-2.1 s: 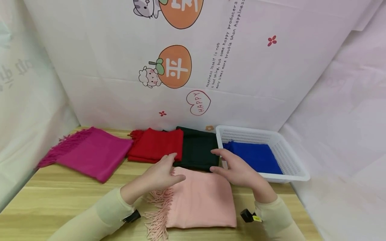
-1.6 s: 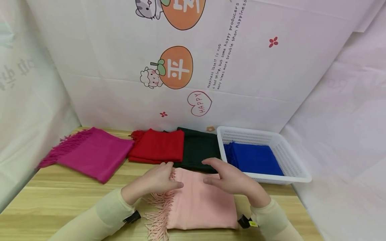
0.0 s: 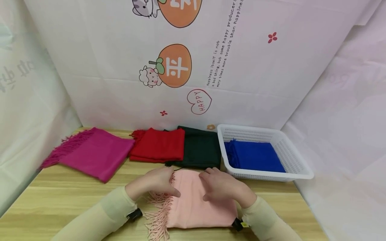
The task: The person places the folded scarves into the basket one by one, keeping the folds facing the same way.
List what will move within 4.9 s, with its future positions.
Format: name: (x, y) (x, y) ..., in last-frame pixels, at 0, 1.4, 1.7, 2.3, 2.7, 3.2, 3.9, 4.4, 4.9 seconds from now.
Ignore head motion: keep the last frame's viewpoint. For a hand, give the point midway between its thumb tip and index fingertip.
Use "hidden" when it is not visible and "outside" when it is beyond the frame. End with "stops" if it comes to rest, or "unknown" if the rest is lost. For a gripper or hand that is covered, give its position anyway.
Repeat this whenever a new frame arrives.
light pink fringed scarf: (199, 199) (190, 201) (190, 202) (189, 202) (188, 202) (184, 200) (174, 193) stops
left hand: (181, 183) (171, 189) (168, 190) (171, 201) (175, 196) (171, 191) (160, 183) (155, 183) (158, 184)
right hand: (204, 187) (199, 188) (204, 188) (207, 193) (204, 192) (199, 186) (205, 178) (206, 191) (201, 184)

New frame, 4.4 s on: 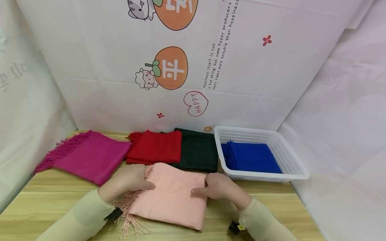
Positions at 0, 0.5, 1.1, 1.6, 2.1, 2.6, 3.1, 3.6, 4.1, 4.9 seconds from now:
light pink fringed scarf: (170, 195) (169, 194) (169, 197) (170, 196) (170, 194) (171, 192) (172, 190) (175, 184) (181, 178) (205, 158)
left hand: (152, 185) (155, 187) (156, 188) (157, 186) (158, 184) (159, 181) (158, 176) (161, 173) (167, 167) (190, 151)
right hand: (204, 192) (198, 186) (194, 191) (192, 187) (193, 182) (194, 180) (195, 176) (200, 171) (206, 164) (227, 143)

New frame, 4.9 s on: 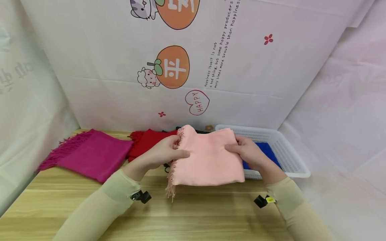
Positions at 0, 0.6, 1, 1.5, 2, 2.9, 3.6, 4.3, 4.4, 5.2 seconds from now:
light pink fringed scarf: (207, 157) (226, 148) (233, 143) (241, 141) (247, 142) (251, 145) (256, 149) (255, 152) stops
left hand: (192, 150) (212, 141) (219, 136) (225, 133) (232, 137) (237, 139) (243, 146) (244, 145) (245, 146) (240, 158)
right hand: (228, 142) (244, 134) (251, 128) (258, 127) (264, 127) (269, 130) (271, 135) (270, 140) (270, 140) (275, 148)

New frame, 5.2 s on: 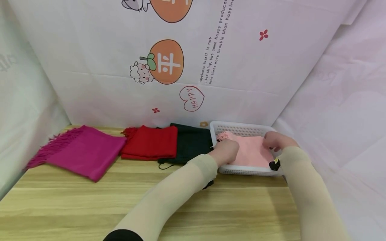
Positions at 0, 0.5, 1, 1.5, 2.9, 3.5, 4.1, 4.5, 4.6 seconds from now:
left hand: (234, 155) (237, 155) (232, 151) (218, 141) (168, 134) (149, 137) (132, 137) (121, 136) (119, 136)
right hand: (269, 144) (263, 138) (256, 135) (245, 134) (214, 129) (203, 133) (189, 140) (182, 144) (180, 145)

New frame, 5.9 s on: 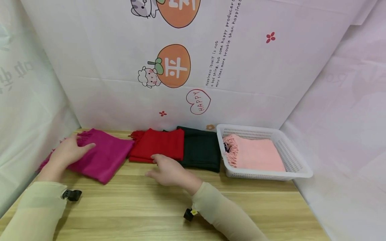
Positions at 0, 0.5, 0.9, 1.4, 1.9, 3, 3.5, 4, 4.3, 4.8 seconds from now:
left hand: (91, 139) (87, 142) (86, 145) (87, 148) (89, 149) (87, 156) (83, 152) (87, 153) stops
right hand: (152, 165) (138, 167) (131, 165) (126, 169) (121, 167) (122, 163) stops

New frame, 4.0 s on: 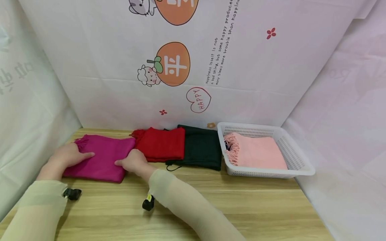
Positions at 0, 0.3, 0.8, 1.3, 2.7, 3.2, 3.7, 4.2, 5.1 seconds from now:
magenta fringed scarf: (98, 157) (98, 159) (97, 159) (99, 159) (101, 159) (104, 158) (110, 157) (116, 156) (132, 153)
left hand: (89, 153) (87, 153) (89, 151) (93, 152) (95, 148) (100, 147) (105, 145) (112, 144) (125, 144)
right hand: (123, 163) (123, 165) (122, 163) (121, 160) (123, 155) (124, 154) (130, 154) (137, 152) (153, 147)

